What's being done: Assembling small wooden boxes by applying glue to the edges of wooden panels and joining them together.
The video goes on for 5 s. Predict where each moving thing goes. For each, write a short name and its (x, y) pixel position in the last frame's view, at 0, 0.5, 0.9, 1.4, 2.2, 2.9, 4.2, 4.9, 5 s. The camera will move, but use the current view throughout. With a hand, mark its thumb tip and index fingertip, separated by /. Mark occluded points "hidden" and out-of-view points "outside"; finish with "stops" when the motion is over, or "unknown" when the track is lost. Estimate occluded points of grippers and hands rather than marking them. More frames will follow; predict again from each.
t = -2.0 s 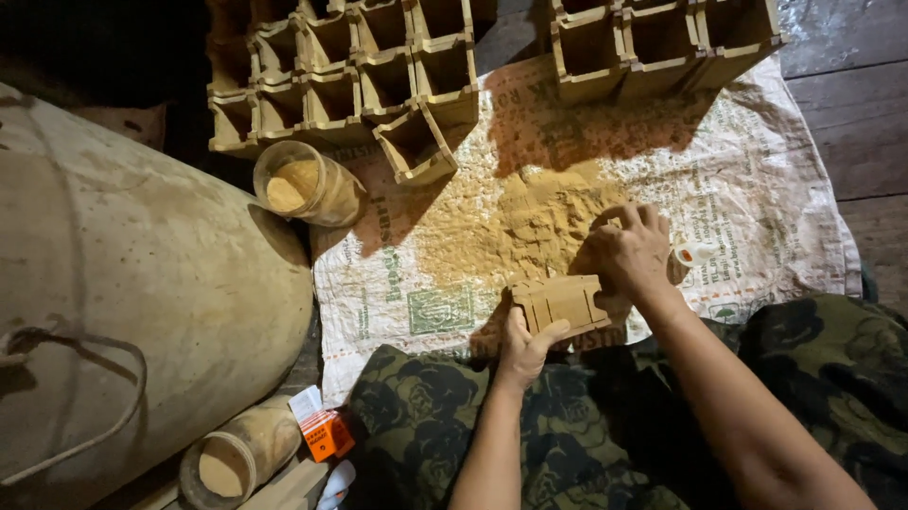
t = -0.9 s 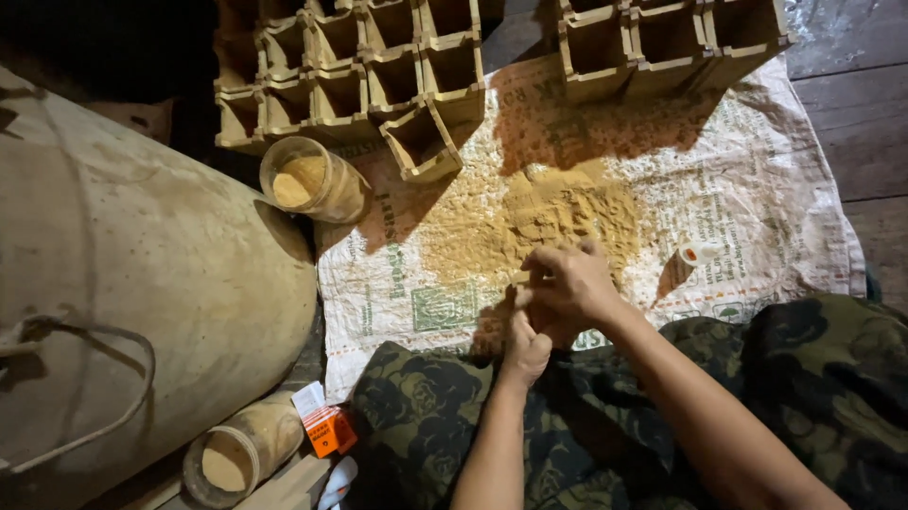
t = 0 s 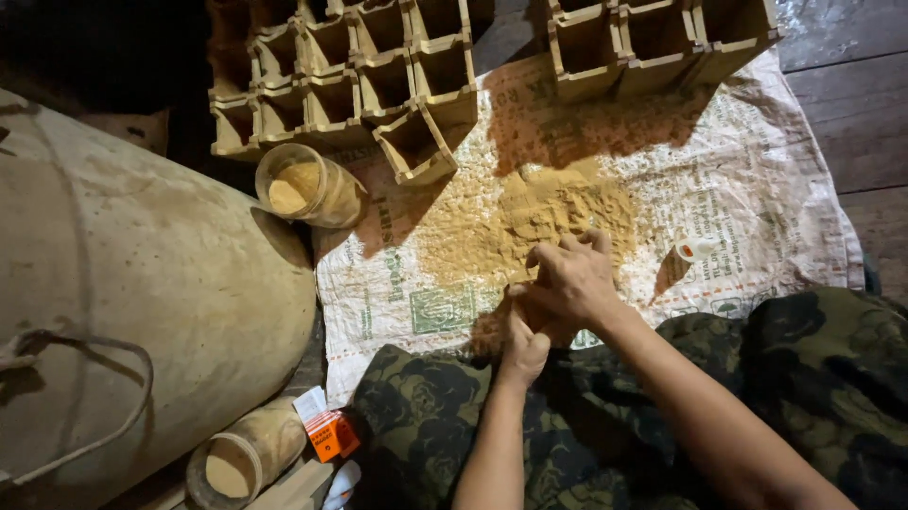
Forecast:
left hand: (552, 331)/(552, 290) (554, 334)/(534, 306) (571, 319)/(514, 305) (560, 325)/(546, 304) (587, 310)/(523, 293) (554, 329)/(544, 303) (555, 340)/(539, 309) (564, 328)/(527, 304) (556, 331)/(549, 297)
right hand: (522, 290)/(533, 269) (581, 238)/(577, 229) (605, 247)/(608, 246) (557, 271)/(563, 264) (588, 244)/(593, 239) (546, 295)/(550, 269) (554, 252)/(557, 245) (565, 268)/(565, 249) (540, 285)/(545, 263)

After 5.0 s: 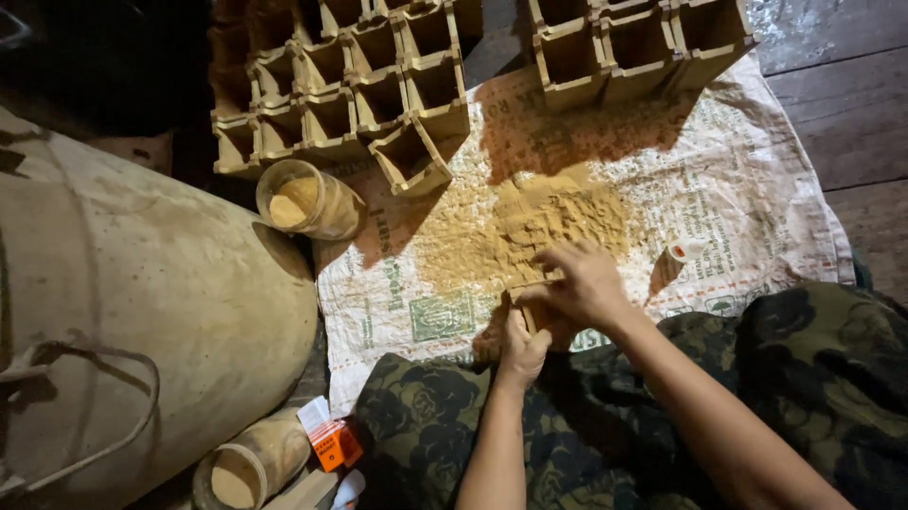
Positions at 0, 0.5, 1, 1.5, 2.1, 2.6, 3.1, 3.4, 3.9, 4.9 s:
left hand: (552, 331)/(544, 298) (548, 329)/(513, 289) (554, 337)/(536, 315) (557, 339)/(536, 328) (559, 339)/(540, 327) (563, 330)/(547, 313) (567, 331)/(547, 308) (557, 334)/(537, 314) (551, 333)/(534, 313) (554, 331)/(539, 308)
right hand: (534, 286)/(538, 265) (525, 263)/(542, 244) (628, 249)/(625, 247) (616, 289)/(608, 273) (618, 273)/(621, 270) (570, 297)/(578, 292) (572, 277)/(569, 269) (580, 259)/(577, 250) (607, 262)/(609, 259) (630, 243)/(618, 257)

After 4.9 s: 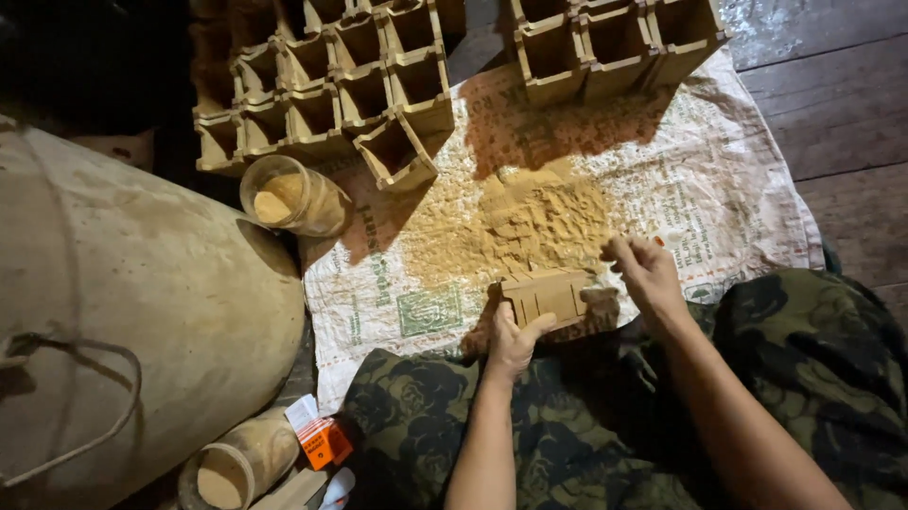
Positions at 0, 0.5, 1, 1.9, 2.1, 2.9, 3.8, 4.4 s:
small white glue bottle: (661, 242) (661, 242) (661, 242) (627, 276) (581, 323) (573, 333) (564, 330) (576, 311)
left hand: (541, 327)/(526, 304) (546, 334)/(520, 307) (545, 325)/(525, 310) (508, 287)/(493, 281) (506, 300)/(494, 288) (504, 285)/(482, 284) (552, 314)/(504, 296) (540, 339)/(528, 308)
right hand: (612, 236)/(601, 250) (589, 270)/(585, 251) (542, 257)/(548, 240) (606, 290)/(621, 281) (581, 343)/(586, 321) (573, 354)/(587, 345) (576, 341)/(576, 329) (577, 329)/(579, 299)

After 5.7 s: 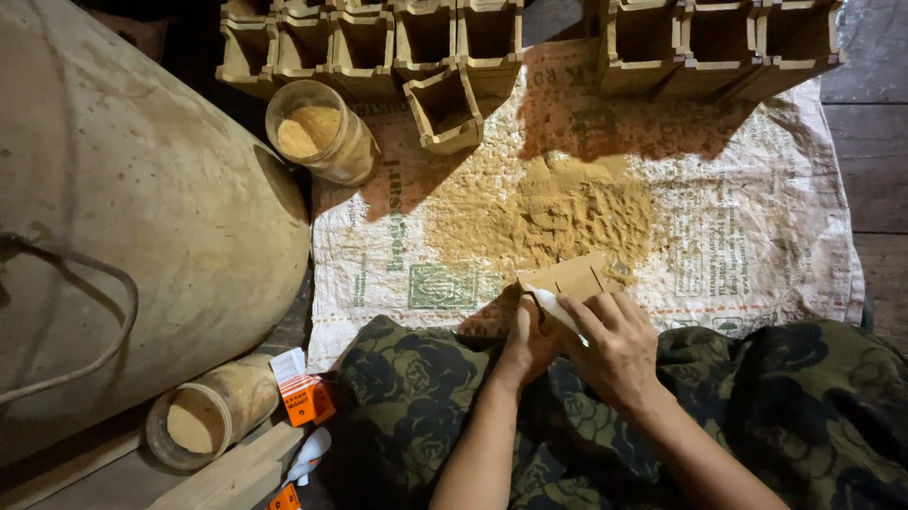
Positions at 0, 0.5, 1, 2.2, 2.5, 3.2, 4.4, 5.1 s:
small white glue bottle: (556, 309) (554, 310) (549, 310) (569, 308) (575, 306) (587, 303) (610, 299) (616, 296)
left hand: (569, 319)/(550, 315) (567, 323)/(552, 317) (584, 318)/(562, 312) (582, 330)/(561, 309) (591, 337)/(575, 300) (574, 342)/(557, 293) stops
right hand: (560, 316)/(562, 303) (557, 314)/(556, 299) (555, 315)/(554, 303) (570, 318)/(577, 305) (575, 316)/(582, 305) (588, 310)/(593, 301) (608, 302)/(612, 300) (618, 300)/(621, 297)

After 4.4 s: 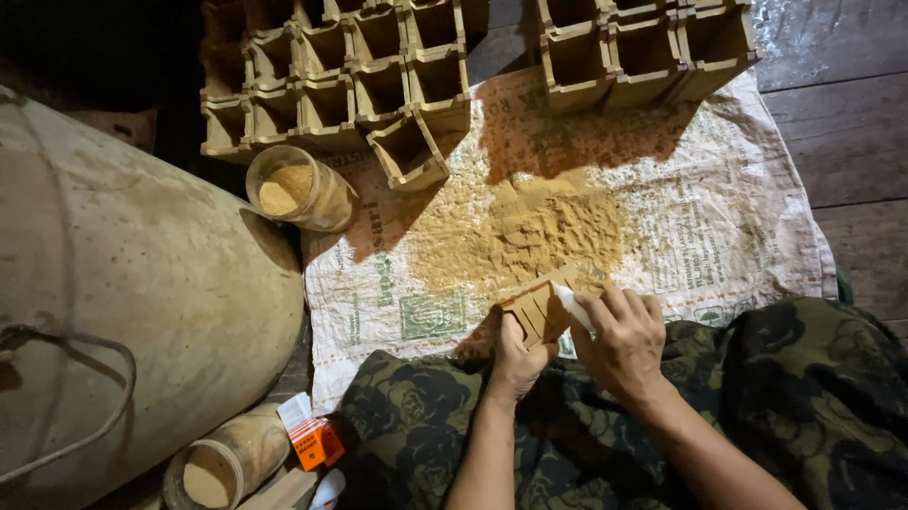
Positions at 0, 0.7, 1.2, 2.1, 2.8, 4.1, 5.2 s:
small white glue bottle: (573, 305) (580, 301) (585, 299) (625, 280) (617, 290) (637, 258) (637, 258)
left hand: (553, 346)/(537, 307) (554, 349)/(539, 309) (554, 350)/(538, 307) (558, 349)/(538, 309) (544, 355)/(528, 325) (529, 353)/(510, 320) (514, 331)/(510, 325)
right hand: (575, 307)/(576, 305) (586, 304)/(587, 301) (591, 300)/(591, 298) (626, 288)/(635, 277) (627, 292)/(626, 291) (626, 297)/(614, 282) (595, 292)/(597, 321)

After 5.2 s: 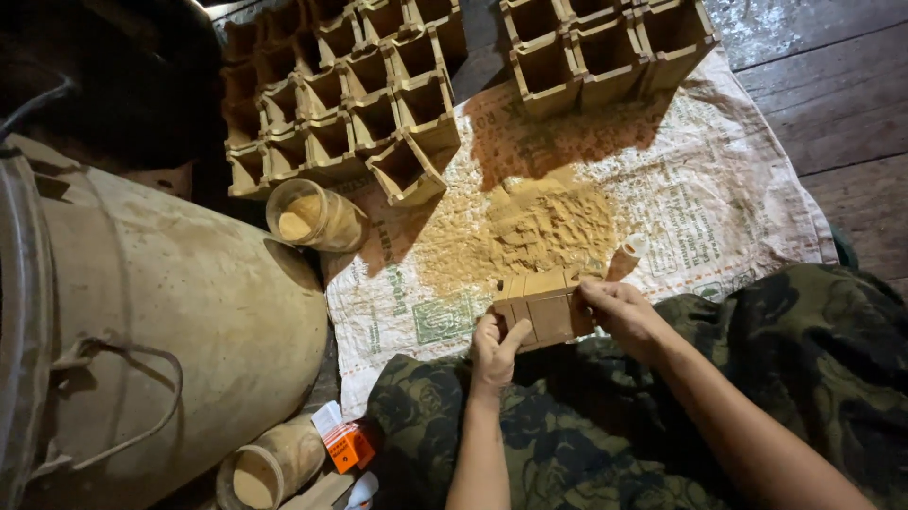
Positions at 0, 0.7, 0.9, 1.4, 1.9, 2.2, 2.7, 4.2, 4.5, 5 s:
small slotted wooden box: (542, 309) (498, 294) (499, 290) (506, 287) (509, 285) stops
left hand: (519, 328)/(515, 323) (492, 292)/(458, 300) (505, 300)/(460, 302) (513, 322)/(489, 308) (514, 321)/(490, 306) (518, 307)/(493, 289) (515, 298)/(493, 290) (514, 321)/(487, 296) (509, 319)/(491, 296) (517, 309)/(486, 279)
right hand: (581, 281)/(586, 308) (563, 246)/(559, 231) (536, 252)/(538, 246) (546, 263)/(546, 258) (528, 264)/(539, 251) (518, 267)/(536, 251) (511, 282)/(539, 252) (565, 244)/(565, 248) (506, 265)/(502, 262) (497, 290)/(498, 261)

